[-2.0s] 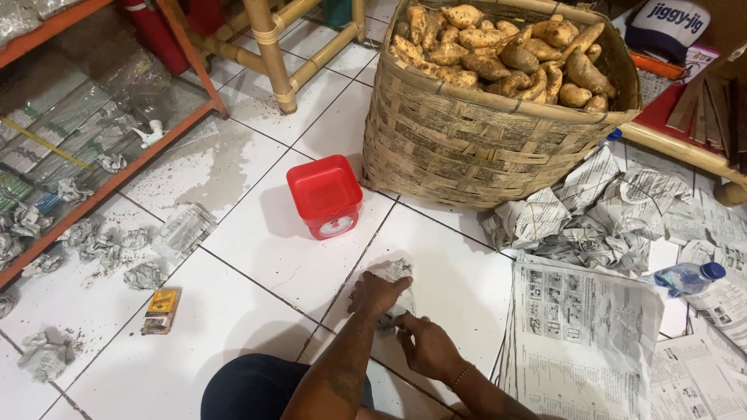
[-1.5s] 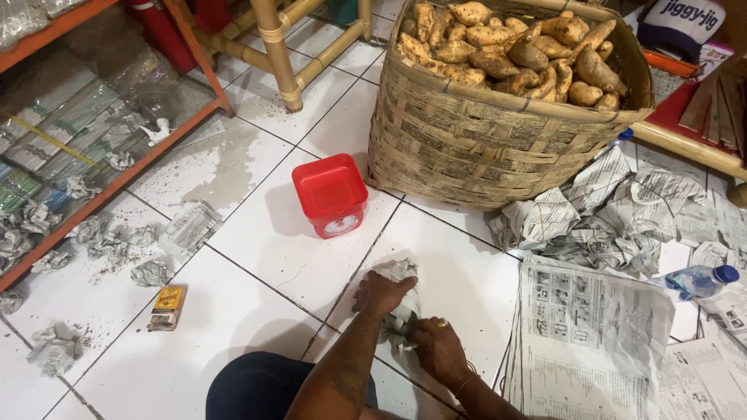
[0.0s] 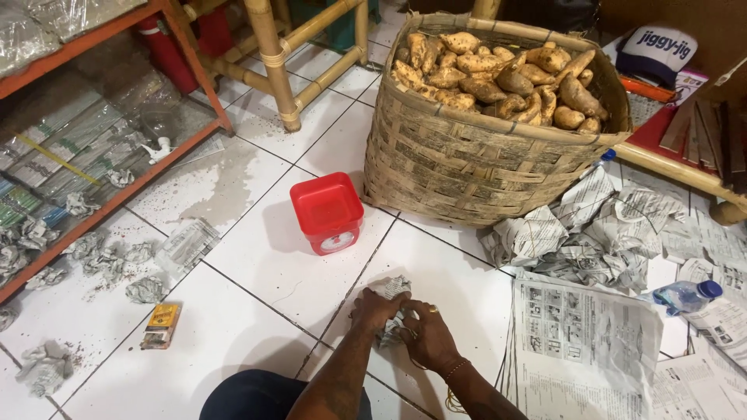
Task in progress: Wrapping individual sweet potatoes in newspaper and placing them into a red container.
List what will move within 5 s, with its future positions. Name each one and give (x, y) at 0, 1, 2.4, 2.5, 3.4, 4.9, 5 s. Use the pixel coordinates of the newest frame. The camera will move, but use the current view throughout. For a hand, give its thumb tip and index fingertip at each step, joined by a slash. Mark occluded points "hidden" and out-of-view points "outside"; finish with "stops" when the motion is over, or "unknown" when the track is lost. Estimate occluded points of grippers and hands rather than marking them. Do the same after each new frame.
newspaper-wrapped bundle: (390, 309) (392, 313) (395, 311) (395, 310) (401, 322) (381, 374) (383, 387)
left hand: (409, 295)/(370, 295) (388, 294)/(374, 297) (396, 329)/(384, 295) (392, 324)/(386, 290) (397, 329)/(372, 298) (376, 392)/(382, 351) (380, 408)/(382, 358)
right hand: (398, 331)/(401, 329) (398, 323)/(401, 323) (400, 317)/(417, 305) (400, 314)/(416, 305) (409, 332)/(405, 330) (425, 355)/(430, 355) (423, 356)/(430, 354)

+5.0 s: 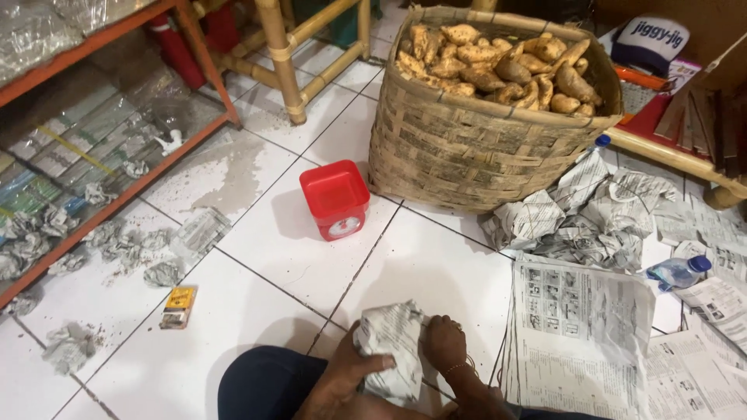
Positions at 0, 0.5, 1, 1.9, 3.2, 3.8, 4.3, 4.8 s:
newspaper-wrapped bundle: (391, 348) (412, 382) (440, 404) (420, 387) (404, 379) (410, 382) (412, 375) (425, 378)
thin rubber band: (423, 331) (444, 352) hidden hidden (424, 390) (419, 398) (415, 385) hidden
left hand: (389, 364)/(389, 324) (396, 416)/(393, 335) outside/(434, 360) (420, 414)/(407, 363) (394, 396)/(395, 347) (398, 399)/(397, 348) (411, 391)/(396, 343) (427, 397)/(387, 345)
right hand: (428, 331)/(434, 329) (439, 338)/(429, 339) (447, 339)/(408, 330) (486, 407)/(438, 353) (465, 361)/(467, 390) (449, 369)/(443, 390) (440, 388)/(434, 346) (432, 384)/(431, 362)

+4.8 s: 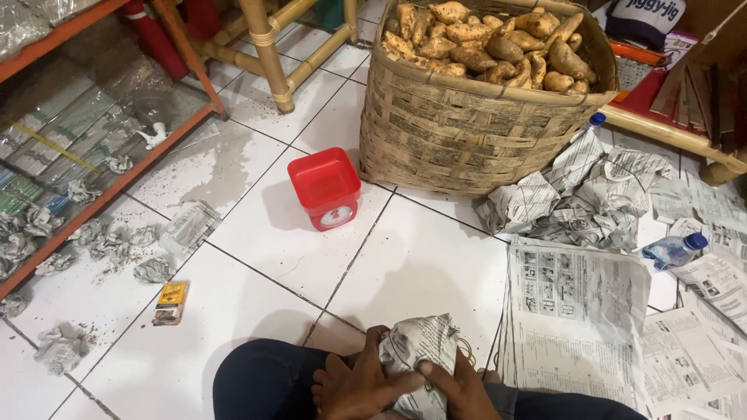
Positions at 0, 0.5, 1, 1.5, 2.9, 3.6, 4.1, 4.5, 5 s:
newspaper-wrapped bundle: (420, 362) (420, 366) (425, 369) (433, 365) (403, 354) (396, 348) (404, 349) (425, 351) (422, 346)
thin rubber band: hidden hidden hidden hidden (409, 355) (409, 357) (406, 353) (420, 351) (429, 356)
left hand: (421, 380)/(382, 331) (381, 354)/(390, 355) (376, 368)/(392, 359) (379, 373)/(385, 367) (390, 374)/(388, 331) (382, 366)/(376, 325) (399, 370)/(384, 323) (383, 359)/(403, 320) (412, 348)/(406, 325)
right hand: (426, 368)/(426, 346) (436, 369)/(431, 355) (441, 398)/(440, 367) (458, 366)/(446, 352) (436, 361)/(433, 348) (437, 366)/(438, 366) (463, 347)/(455, 320) (441, 362)/(432, 346) (422, 364)/(436, 333)

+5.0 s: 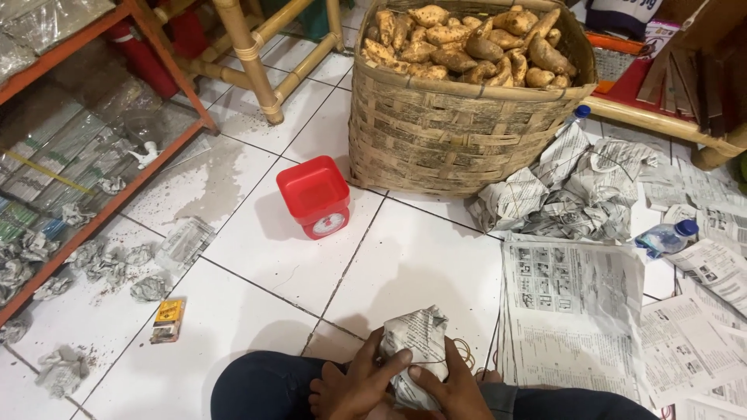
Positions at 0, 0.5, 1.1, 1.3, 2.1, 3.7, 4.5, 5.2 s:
newspaper-wrapped bundle: (416, 352) (434, 349) (450, 247) (459, 227) (454, 215) stops
printed newspaper sheet: (572, 317) (572, 317) (572, 317) (572, 317) (572, 317) (572, 317) (558, 314) (552, 313)
left hand: (404, 355)/(399, 331) (421, 345)/(409, 318) (394, 365)/(381, 347) (394, 357)/(382, 350) (390, 359)/(379, 351) (393, 347)/(381, 345) (390, 353)/(377, 342) (389, 355)/(377, 344)
right hand: (416, 371)/(430, 339) (446, 357)/(439, 336) (454, 237)/(453, 246) (452, 212)/(470, 241) (459, 197)/(454, 222) (454, 358)/(449, 351) (614, 302)/(632, 292) (601, 295)/(618, 286)

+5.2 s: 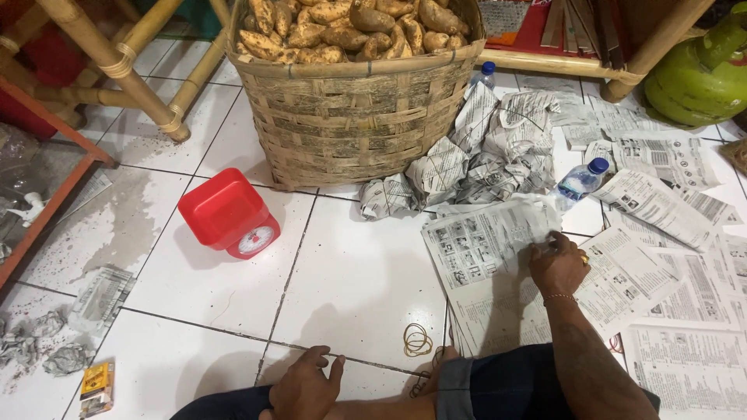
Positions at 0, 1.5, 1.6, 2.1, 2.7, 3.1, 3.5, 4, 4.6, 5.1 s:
printed newspaper sheet: (496, 274) (498, 348) (487, 358) (463, 380) (409, 346) (375, 310) (371, 306) stops
left hand: (337, 364)/(324, 354) (416, 336)/(426, 349) (393, 335)/(411, 355) (386, 354)/(394, 368) (346, 330)/(359, 329) (311, 306)/(320, 311) (314, 313)/(319, 317) (313, 315)/(316, 318) (320, 313)/(315, 334) (320, 320)/(311, 322)
right hand: (534, 247)/(548, 235) (548, 299)/(570, 282) (540, 311)/(553, 290) (509, 335)/(515, 323) (452, 332)/(454, 317) (415, 291)/(418, 284) stops

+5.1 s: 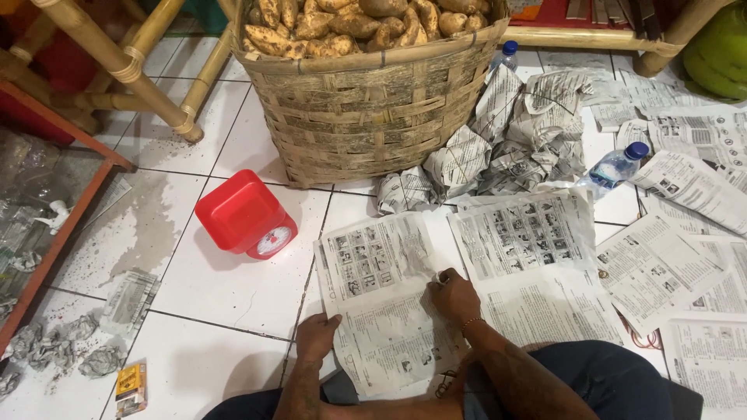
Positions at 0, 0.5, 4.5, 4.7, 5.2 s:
printed newspaper sheet: (388, 301) (383, 304) (372, 305) stops
sweet potato: hidden hidden (389, 317) (393, 353) (393, 395)
left hand: (337, 319)/(328, 321) (337, 317)/(329, 313) (329, 383)/(323, 362) (377, 370)/(390, 357) (395, 414)/(396, 359)
right hand: (433, 286)/(442, 280) (429, 284)/(438, 271) (391, 322)/(377, 283) (390, 376)/(367, 333) (398, 360)/(386, 379)

